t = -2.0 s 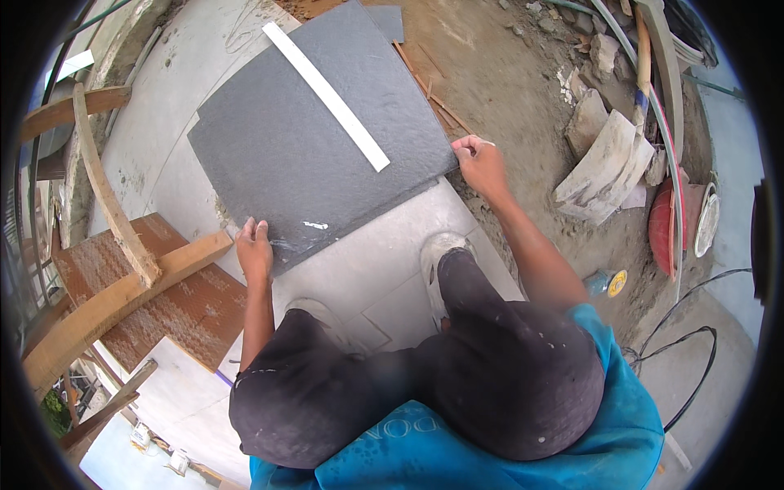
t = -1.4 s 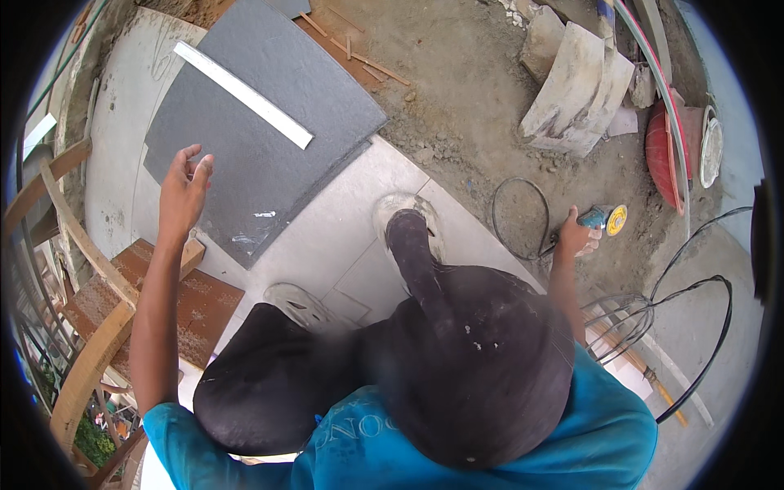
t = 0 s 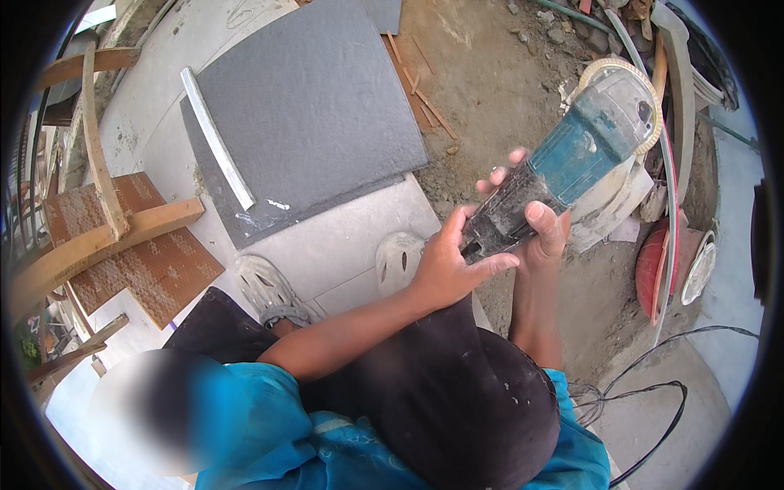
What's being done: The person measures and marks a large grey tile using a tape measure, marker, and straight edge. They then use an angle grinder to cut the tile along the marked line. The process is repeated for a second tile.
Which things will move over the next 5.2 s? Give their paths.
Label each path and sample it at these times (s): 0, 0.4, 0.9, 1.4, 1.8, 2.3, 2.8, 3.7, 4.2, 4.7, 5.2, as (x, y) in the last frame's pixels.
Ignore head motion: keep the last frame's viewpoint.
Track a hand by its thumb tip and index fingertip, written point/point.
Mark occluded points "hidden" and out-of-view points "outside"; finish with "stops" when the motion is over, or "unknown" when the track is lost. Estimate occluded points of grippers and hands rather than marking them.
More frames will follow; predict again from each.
teal angle grinder: (571, 157) (511, 121) (463, 64) outside outside outside outside outside outside outside (341, 1)
left hand: (516, 265)/(491, 212) (489, 221)/(452, 175) (435, 152)/(419, 163) (355, 6)/(347, 18) (355, 1)/(347, 11) (356, 2)/(348, 13) (357, 1)/(348, 13) stops
right hand: (527, 205)/(524, 158) (469, 165)/(476, 134) (424, 104)/(444, 84) (338, 64)/(367, 36) (336, 53)/(369, 23) (333, 51)/(366, 27) (335, 51)/(370, 26) (342, 52)/(367, 27) (341, 52)/(366, 30) stops

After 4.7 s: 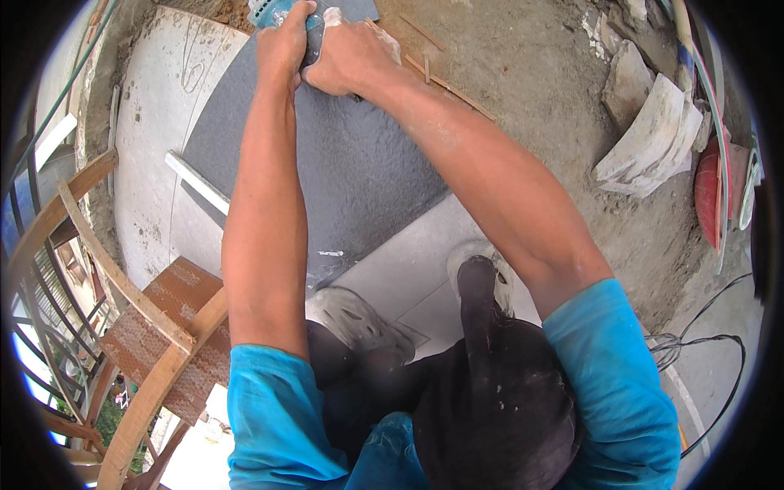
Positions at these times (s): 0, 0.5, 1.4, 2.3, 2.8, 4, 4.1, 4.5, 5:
teal angle grinder: (284, 12) (286, 18) (291, 27) (298, 31) (302, 33) (310, 43) (311, 43) (313, 46) (318, 51)
left hand: (310, 6)/(306, 22) (311, 7)/(307, 25) (315, 9)/(318, 30) (322, 14)/(323, 35) (323, 17)/(323, 39) (336, 27)/(337, 48) (337, 29)/(337, 50) (339, 31)/(337, 55) (345, 36)/(342, 60)
right hand: (319, 71)/(339, 30) (322, 75)/(339, 34) (329, 81)/(344, 45) (334, 85)/(347, 49) (341, 90)/(352, 53) (356, 102)/(365, 59) (357, 103)/(365, 60) (359, 106)/(369, 64) (365, 111)/(373, 71)

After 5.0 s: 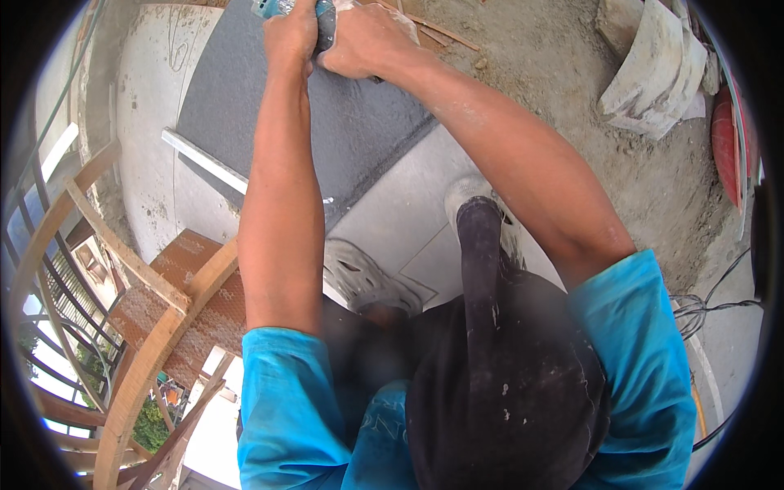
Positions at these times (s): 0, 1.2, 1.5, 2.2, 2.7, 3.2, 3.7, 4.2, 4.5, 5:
teal angle grinder: (287, 7) (298, 15) (301, 17) (309, 19) (315, 23) (319, 26) (325, 29) (329, 32) (333, 35) (338, 38)
left hand: outside/(316, 14) outside/(322, 23) outside/(328, 24) (336, 5)/(325, 32) (342, 8)/(332, 38) (347, 10)/(333, 41) (351, 14)/(338, 41) (356, 18)/(345, 44) (361, 21)/(347, 47) (365, 24)/(351, 51)
right hand: (338, 53)/(345, 17) (348, 56)/(361, 21) (348, 54)/(363, 25) (364, 72)/(372, 31) (367, 77)/(374, 36) (368, 78)/(378, 41) (368, 71)/(386, 41) (378, 86)/(388, 46) (379, 77)/(393, 50) (384, 79)/(398, 52)

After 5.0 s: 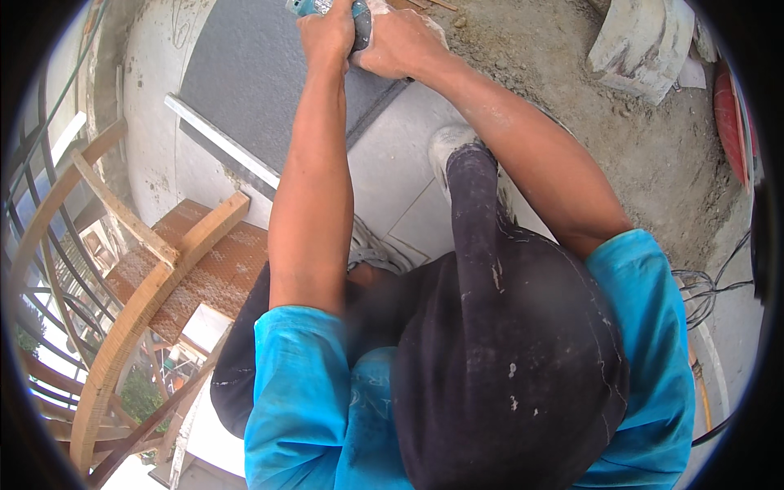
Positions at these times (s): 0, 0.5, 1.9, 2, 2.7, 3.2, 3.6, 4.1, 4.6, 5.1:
teal angle grinder: (322, 6) (329, 12) (344, 24) (345, 25) (351, 25) (358, 29) (362, 31) (365, 36) (370, 40) (376, 42)
left hand: outside/(338, 20) outside/(342, 24) (369, 11)/(351, 39) (371, 11)/(351, 40) (375, 11)/(357, 38) (386, 14)/(380, 41) (390, 18)/(390, 40) (391, 22)/(383, 47) (397, 27)/(389, 55) (402, 31)/(397, 58)
right hand: (363, 36)/(378, 14) (369, 46)/(383, 25) (382, 59)/(395, 40) (383, 60)/(395, 42) (392, 63)/(406, 37) (399, 69)/(417, 41) (402, 94)/(414, 39) (403, 98)/(420, 75) (408, 101)/(427, 84) (414, 105)/(432, 56)

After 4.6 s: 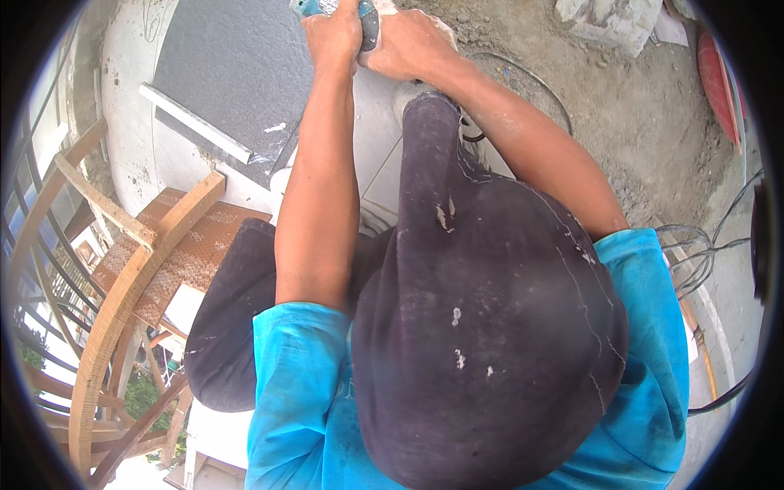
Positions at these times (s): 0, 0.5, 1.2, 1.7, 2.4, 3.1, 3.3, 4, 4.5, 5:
teal angle grinder: (328, 7) (334, 9) (342, 14) (346, 17) (356, 22) (364, 26) (366, 29) (374, 33) (381, 36) (427, 5)
left hand: outside/(350, 21) outside/(358, 22) (367, 1)/(355, 29) (369, 4)/(353, 26) (380, 9)/(375, 36) (390, 14)/(372, 35) (391, 15)/(371, 38) (401, 18)/(392, 38) (406, 22)/(393, 41) (337, 8)/(309, 25)
right hand: (369, 60)/(389, 44) (375, 63)/(391, 16) (386, 51)/(399, 35) (388, 58)/(392, 41) (397, 80)/(409, 34) unknown

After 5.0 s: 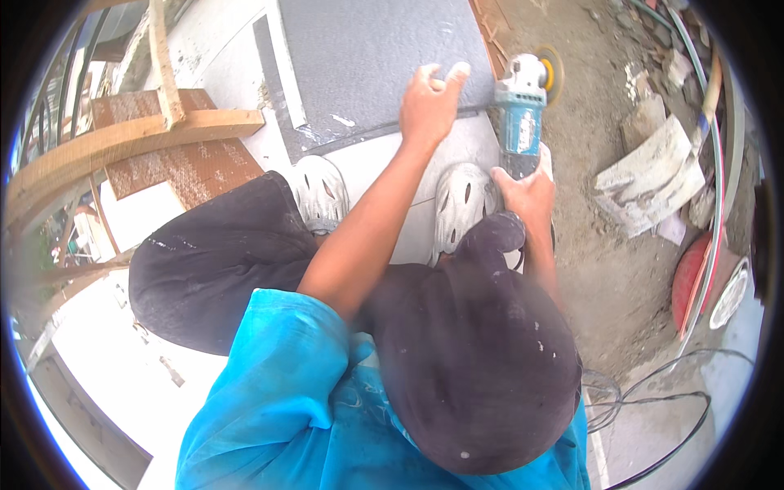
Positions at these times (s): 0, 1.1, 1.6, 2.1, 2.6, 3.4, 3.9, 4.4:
large dark grey tile with white smear: (380, 43) (375, 44) (372, 51) (377, 52) (380, 53) outside hidden hidden
teal angle grinder: (522, 122) (624, 178) (604, 157) (600, 141) (612, 164) (624, 178) (617, 174) (603, 158)
left hand: (465, 77)/(429, 68) (369, 43)/(324, 50) (323, 70)/(282, 95) (321, 75)/(279, 97) outside unknown
right hand: (498, 168)/(529, 144) (577, 211)/(623, 204) (571, 195)/(611, 178) (560, 183)/(605, 164) (564, 201)/(606, 191) (577, 198)/(612, 187) (564, 201)/(604, 191) (548, 182)/(592, 173)

